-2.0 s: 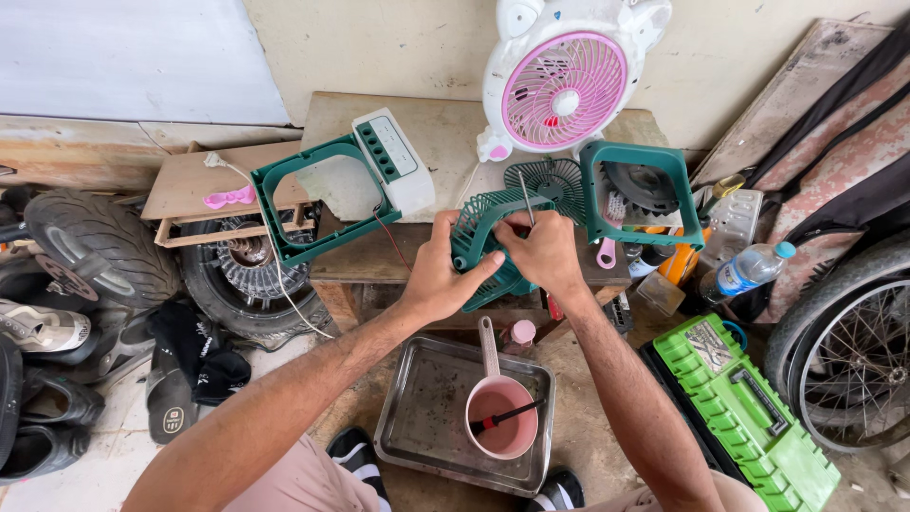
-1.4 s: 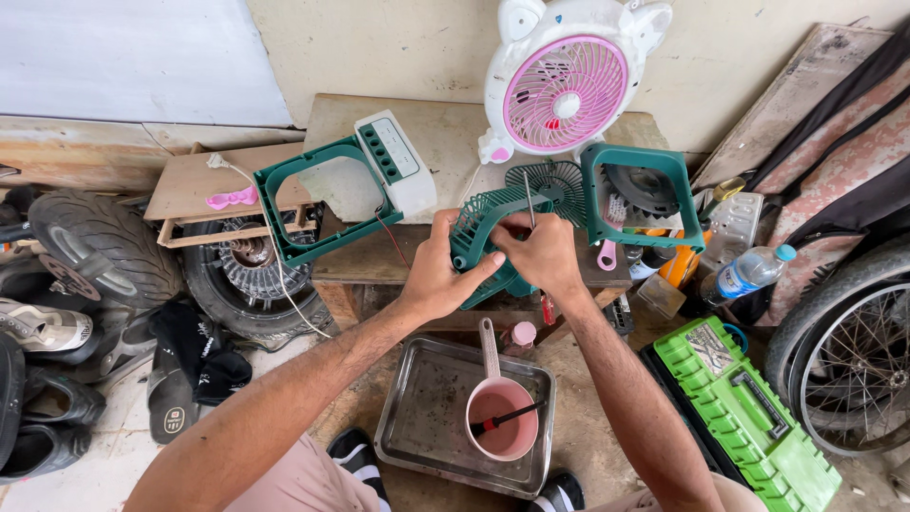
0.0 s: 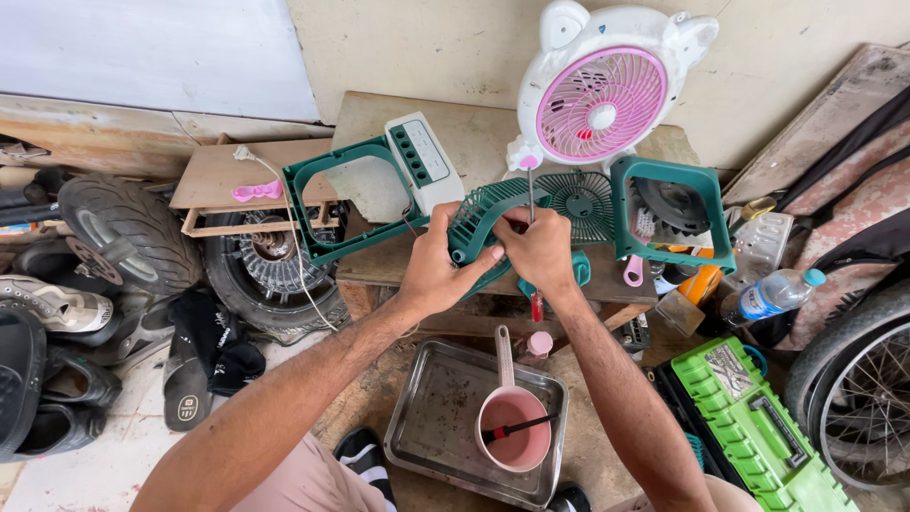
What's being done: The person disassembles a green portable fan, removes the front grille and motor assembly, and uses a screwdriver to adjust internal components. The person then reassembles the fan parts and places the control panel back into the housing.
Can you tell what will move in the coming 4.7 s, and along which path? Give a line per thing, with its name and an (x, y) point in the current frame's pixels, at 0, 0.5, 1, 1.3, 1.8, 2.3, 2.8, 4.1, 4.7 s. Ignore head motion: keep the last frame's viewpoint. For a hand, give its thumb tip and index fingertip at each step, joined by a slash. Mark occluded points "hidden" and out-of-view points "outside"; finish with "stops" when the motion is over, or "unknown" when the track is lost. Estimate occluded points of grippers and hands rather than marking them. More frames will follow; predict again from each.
green fan grille with motor: (486, 220) (485, 221) (454, 209) (441, 202) (449, 204) (491, 229) (524, 240) (512, 182) (498, 183)
long red-handled screwdriver: (533, 245) (533, 249) (563, 231) (546, 227) (570, 248) (625, 228) (607, 219) (586, 268) (579, 271)
left hand: (497, 252)/(467, 209) (495, 254)/(464, 209) (442, 204)/(421, 198) (426, 196)/(405, 194) (434, 196)/(414, 192) (472, 218)/(458, 215) (496, 219)/(487, 208) (503, 210)/(480, 188) (493, 211)/(463, 188)
right hand: (498, 221)/(495, 219) (489, 224)/(490, 217) (528, 202)/(530, 203) (521, 242)/(525, 237) (528, 215)/(534, 221) (625, 176)/(595, 198) (601, 228)/(602, 204) (606, 300)/(591, 272) (601, 299)/(584, 268)

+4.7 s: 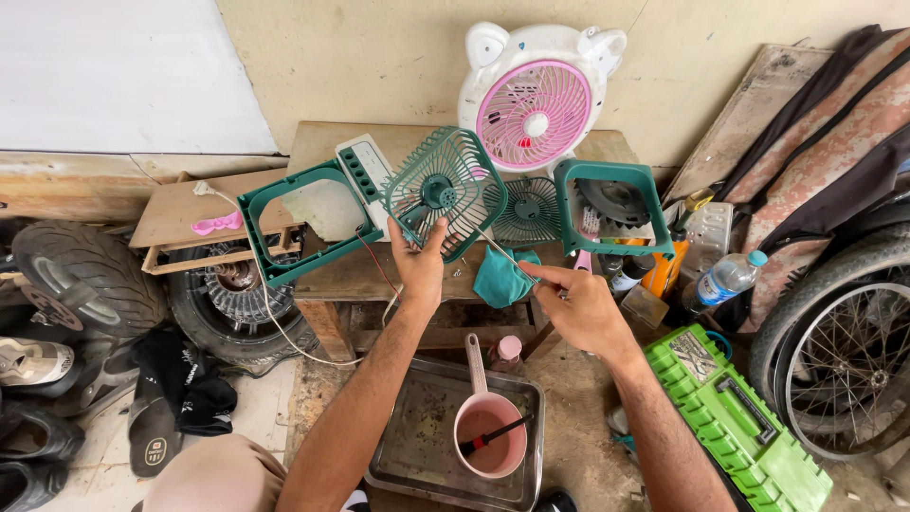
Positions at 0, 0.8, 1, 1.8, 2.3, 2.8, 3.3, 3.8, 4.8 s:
green fan grille with motor: (444, 193) (446, 199) (448, 205) (444, 206) (439, 209) (437, 213) (434, 202) (430, 205) (428, 211)
long red-handled screwdriver: (522, 267) (522, 274) (518, 275) (521, 275) (513, 271) (512, 273) (529, 253) (520, 248) (513, 251)
left hand: (440, 219)/(412, 201) (442, 227)/(417, 205) (441, 233)/(416, 209) (438, 234)/(416, 214) (434, 233)/(407, 209) (429, 226)/(403, 204) (432, 222)/(402, 201) (423, 222)/(397, 205) (413, 223)/(397, 211)
right hand: (544, 291)/(527, 264) (543, 290)/(521, 271) (536, 290)/(517, 275) (550, 295)/(527, 283) (538, 291)/(521, 267) (533, 293)/(518, 270) (558, 250)/(551, 253) (560, 238)/(558, 223) (532, 261)/(529, 231)

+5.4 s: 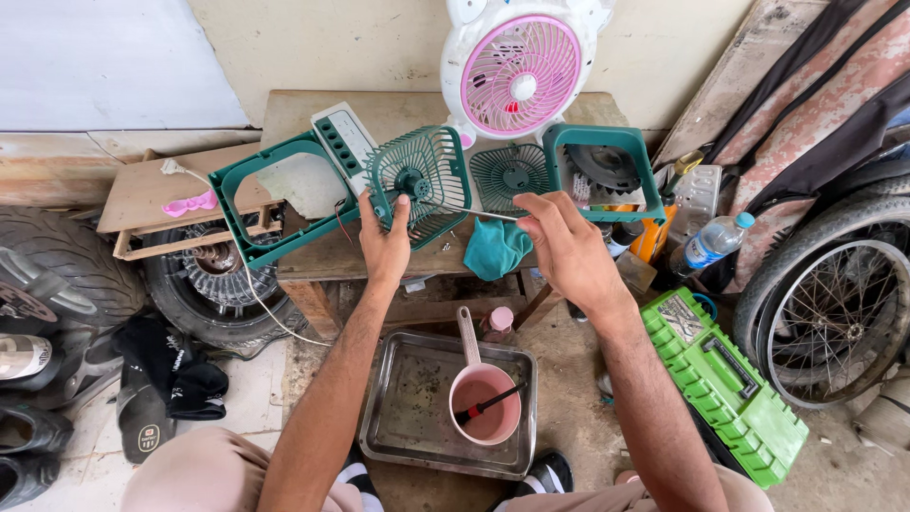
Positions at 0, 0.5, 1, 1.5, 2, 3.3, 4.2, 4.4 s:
right hand: (520, 223)/(521, 196) (510, 237)/(510, 210) (517, 229)/(513, 207) (505, 239)/(506, 224) (515, 236)/(513, 221) (511, 244)/(516, 200) (512, 251)/(511, 219) (538, 244)/(519, 196)

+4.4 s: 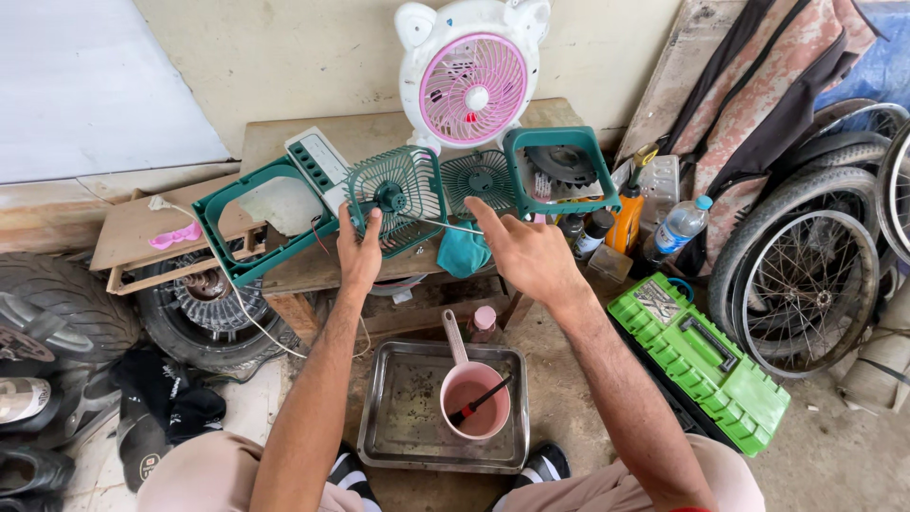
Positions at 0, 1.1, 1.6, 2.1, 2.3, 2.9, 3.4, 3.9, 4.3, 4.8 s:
green fan grille with motor: (397, 198) (377, 196) (352, 191) (355, 199) (364, 200) (404, 206) (413, 209) (418, 208) (426, 206) (426, 208)
long red-handled screwdriver: (469, 230) (492, 185) (466, 187) (449, 218) hidden hidden hidden hidden hidden hidden
small green-handled screwdriver: hidden hidden hidden hidden hidden (434, 232) (441, 236) (444, 236) stops
left hand: (376, 211)/(364, 200) (354, 212)/(350, 206) (332, 209)/(318, 211) (337, 218)/(334, 215) (348, 215)/(326, 209) (393, 226)/(378, 217) (400, 229)/(387, 222) (414, 237)/(391, 221) (427, 243)/(394, 219) (418, 235)/(400, 219)
right hand: (498, 240)/(475, 197) (524, 194)/(523, 178) (488, 199)/(485, 193) (455, 221)/(451, 213) (440, 201)/(442, 196) (421, 230)/(423, 226) (427, 235)/(431, 230) (429, 236)/(439, 231) (436, 233)/(446, 232) (436, 238)/(445, 234)

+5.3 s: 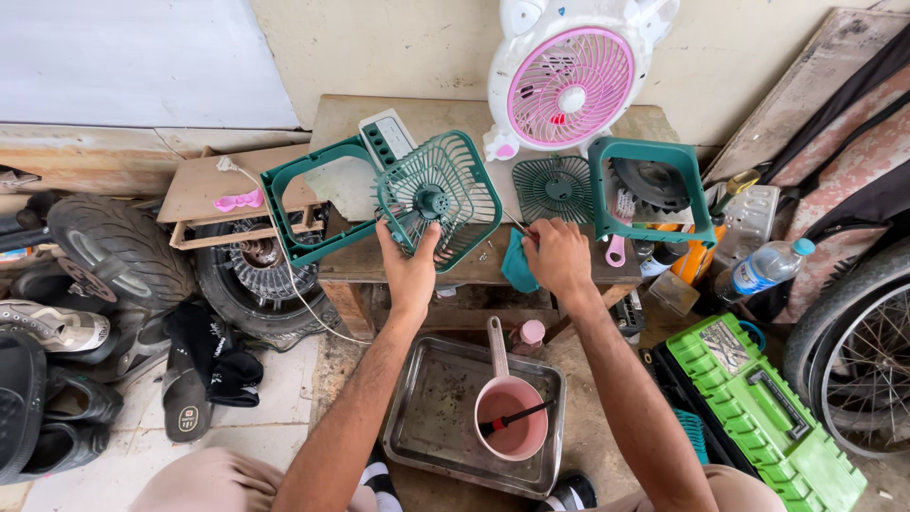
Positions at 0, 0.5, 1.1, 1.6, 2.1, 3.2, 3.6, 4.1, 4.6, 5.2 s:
green fan grille with motor: (437, 199) (411, 187) (418, 193) (375, 179) (368, 173) (383, 176) stops
long red-handled screwdriver: hidden hidden (540, 188) (571, 172) (506, 197) (517, 197) (518, 195) (519, 197) (517, 199) (511, 206)
teal cloth: (518, 265) (529, 221) (526, 244) stops
left hand: (432, 225)/(405, 208) (412, 217)/(385, 202) (417, 221)/(385, 203) (381, 209)/(338, 194) (385, 208)/(342, 194) (398, 211)/(356, 195) stops
right hand: (525, 240)/(530, 233) (549, 199)/(556, 192) (553, 205)/(561, 187) (627, 164)/(626, 165) (572, 184)/(570, 185) (582, 182)/(581, 185) (583, 181)/(582, 184) (583, 182)/(582, 186) (573, 189)/(578, 192) (561, 207)/(569, 182)

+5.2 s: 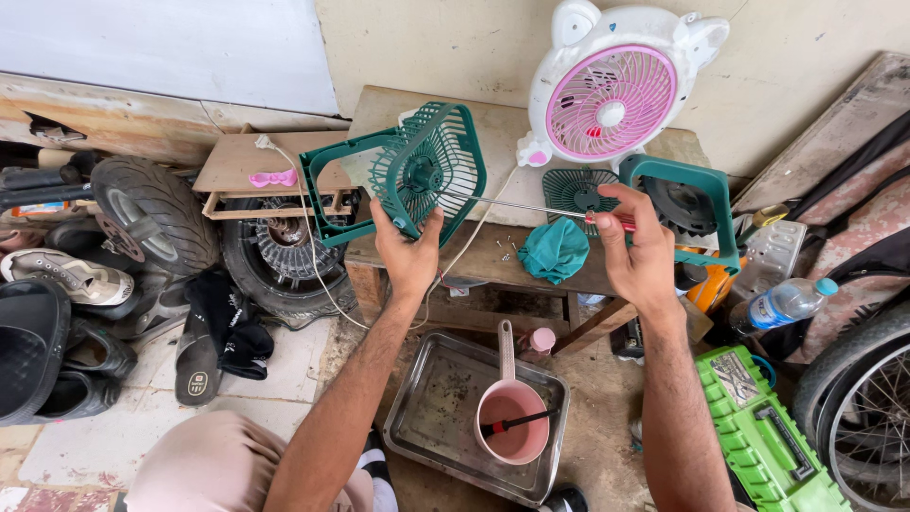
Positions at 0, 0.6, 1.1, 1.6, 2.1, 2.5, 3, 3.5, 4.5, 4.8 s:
green fan grille with motor: (428, 171) (431, 174) (432, 175) (435, 179) (435, 181) (434, 181) (433, 182) (432, 184) (505, 224) (498, 224)
long red-handled screwdriver: (547, 210) (551, 213) (551, 215) (556, 220) (554, 217) (549, 217) (557, 215) (581, 200) hidden hidden
left hand: (439, 207)/(402, 188) (441, 209)/(403, 190) (441, 210)/(404, 190) (444, 212)/(409, 194) (442, 212)/(399, 190) (439, 214)/(401, 194) (437, 213)/(402, 195) (436, 214)/(396, 197) (487, 247)/(479, 239) (481, 248)/(470, 239)
right hand: (599, 216)/(609, 193) (607, 217)/(612, 197) (606, 220)/(613, 197) (598, 228)/(617, 197) (599, 225)/(608, 209) (604, 217)/(606, 206) (611, 227)/(612, 217) (598, 210)/(604, 202) (510, 254)/(518, 247) (503, 255)/(508, 248)

